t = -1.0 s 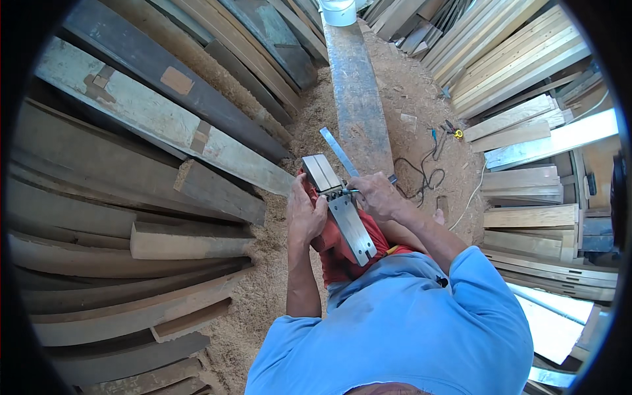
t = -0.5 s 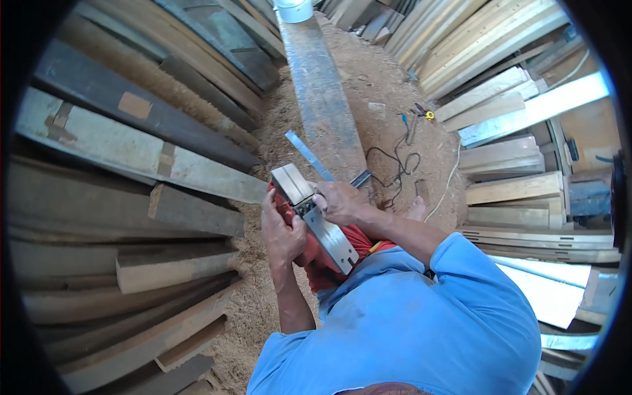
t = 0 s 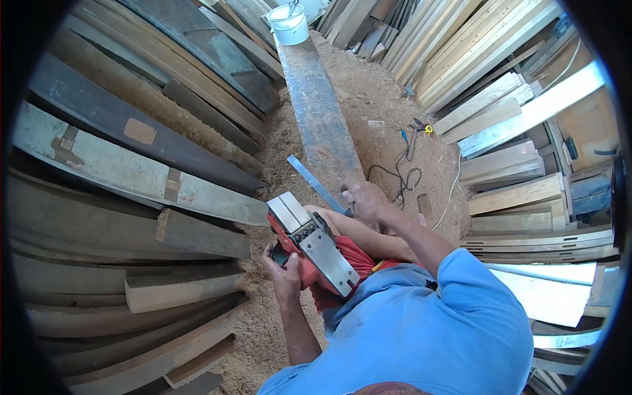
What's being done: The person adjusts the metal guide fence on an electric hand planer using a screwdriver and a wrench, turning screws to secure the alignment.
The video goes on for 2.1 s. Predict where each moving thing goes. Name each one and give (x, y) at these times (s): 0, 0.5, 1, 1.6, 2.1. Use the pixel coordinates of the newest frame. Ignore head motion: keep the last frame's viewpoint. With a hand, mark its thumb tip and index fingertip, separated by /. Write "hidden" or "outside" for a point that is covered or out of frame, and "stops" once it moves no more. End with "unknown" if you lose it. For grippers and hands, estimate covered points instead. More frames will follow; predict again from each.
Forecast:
small metal T-handle wrench: (332, 190) (346, 165) stops
left hand: (292, 254)/(269, 243) (287, 256)/(271, 243) (299, 241)/(284, 227) (294, 240)/(283, 227) (285, 252)/(268, 244)
right hand: (344, 199)/(341, 192) (349, 171)/(346, 157) (391, 209)/(379, 173) (394, 211)/(384, 182) (394, 213)/(388, 198)

